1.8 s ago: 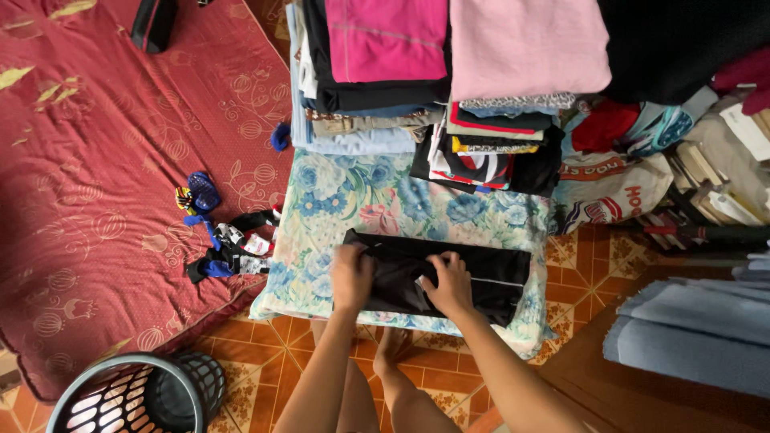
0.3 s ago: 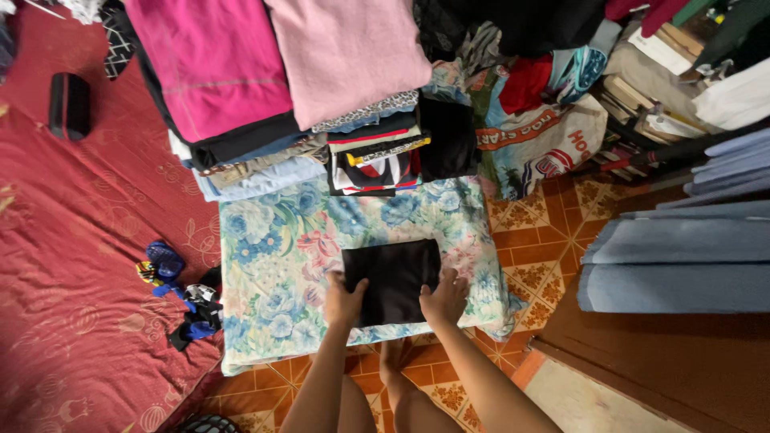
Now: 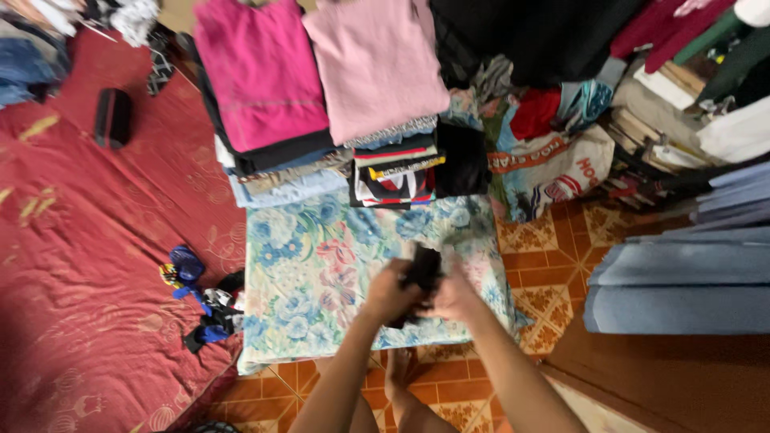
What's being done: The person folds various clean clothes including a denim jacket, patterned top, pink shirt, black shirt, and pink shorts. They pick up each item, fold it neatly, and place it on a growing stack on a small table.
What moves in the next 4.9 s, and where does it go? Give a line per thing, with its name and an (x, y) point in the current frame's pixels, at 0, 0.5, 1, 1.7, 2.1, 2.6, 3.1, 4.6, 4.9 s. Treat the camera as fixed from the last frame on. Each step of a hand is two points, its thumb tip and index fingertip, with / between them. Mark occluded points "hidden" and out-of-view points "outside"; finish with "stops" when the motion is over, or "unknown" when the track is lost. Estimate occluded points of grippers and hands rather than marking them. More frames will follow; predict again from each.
black folded garment: (417, 283) (377, 270) (263, 188) (270, 65) (257, 72) stops
left hand: (416, 289)/(410, 269) (340, 272)/(344, 277) (200, 178)/(223, 169) (226, 73)/(207, 65) (365, 70)/(355, 47) (463, 201)/(446, 185) (449, 224)/(445, 217) (181, 325)/(181, 322) (177, 283)/(177, 282)
right hand: (446, 255)/(422, 279) (387, 265)/(380, 269) (277, 167)/(272, 173) (307, 71)/(322, 48) (369, 62)/(366, 57) (475, 197)/(473, 198) (465, 204)/(466, 203) (203, 305)/(207, 308) (187, 266)/(191, 270)

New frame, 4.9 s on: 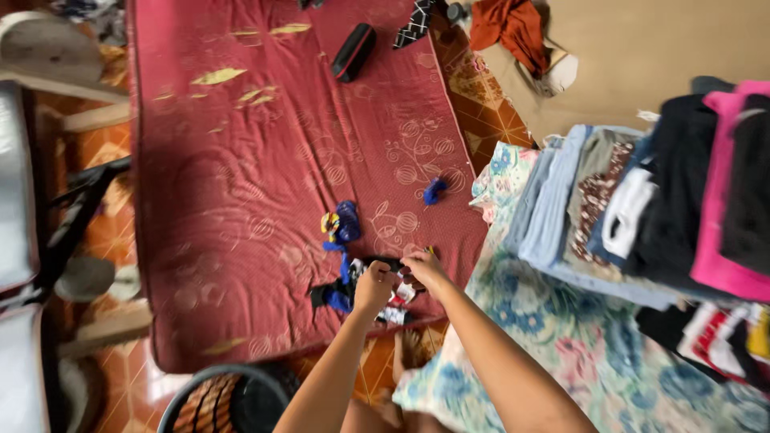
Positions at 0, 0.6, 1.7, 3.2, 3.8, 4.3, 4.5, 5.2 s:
bunch of assorted socks: (356, 272) (356, 272) (356, 272) (358, 253) (349, 228) (406, 243) (478, 291) (655, 373)
small blue sock: (434, 190) (434, 190) (392, 214) hidden hidden hidden hidden hidden
left hand: (390, 271)/(387, 268) (410, 226)/(406, 216) (394, 211)/(390, 208) (362, 259)/(362, 263) (348, 236)/(353, 237) (419, 259)/(427, 261) (488, 317)/(494, 315) (701, 428)/(659, 402)
right hand: (404, 259)/(403, 263) (421, 222)/(422, 216) (392, 230)/(395, 231) (362, 247)/(369, 250) (352, 221)/(368, 216) (425, 257)/(454, 243) (508, 323)/(538, 305) outside

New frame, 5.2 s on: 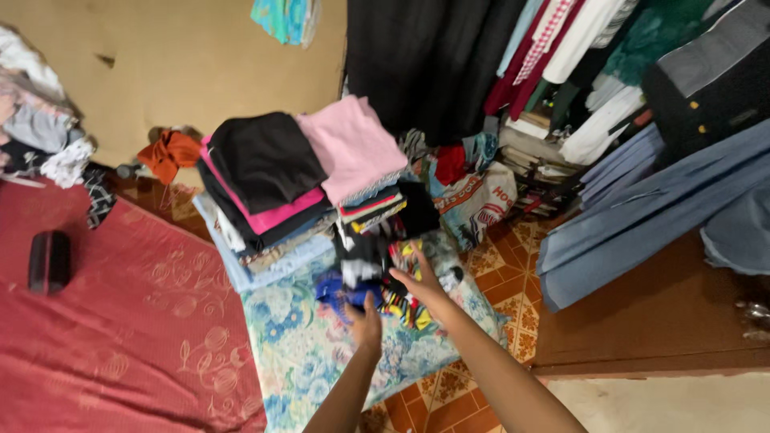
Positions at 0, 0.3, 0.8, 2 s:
left hand: (364, 294)/(357, 299) (348, 304)/(350, 307) (366, 299)/(365, 302) (385, 290)/(387, 268)
right hand: (393, 273)/(411, 246) (405, 275)/(406, 277) (402, 280)/(401, 283) (405, 268)/(396, 263)

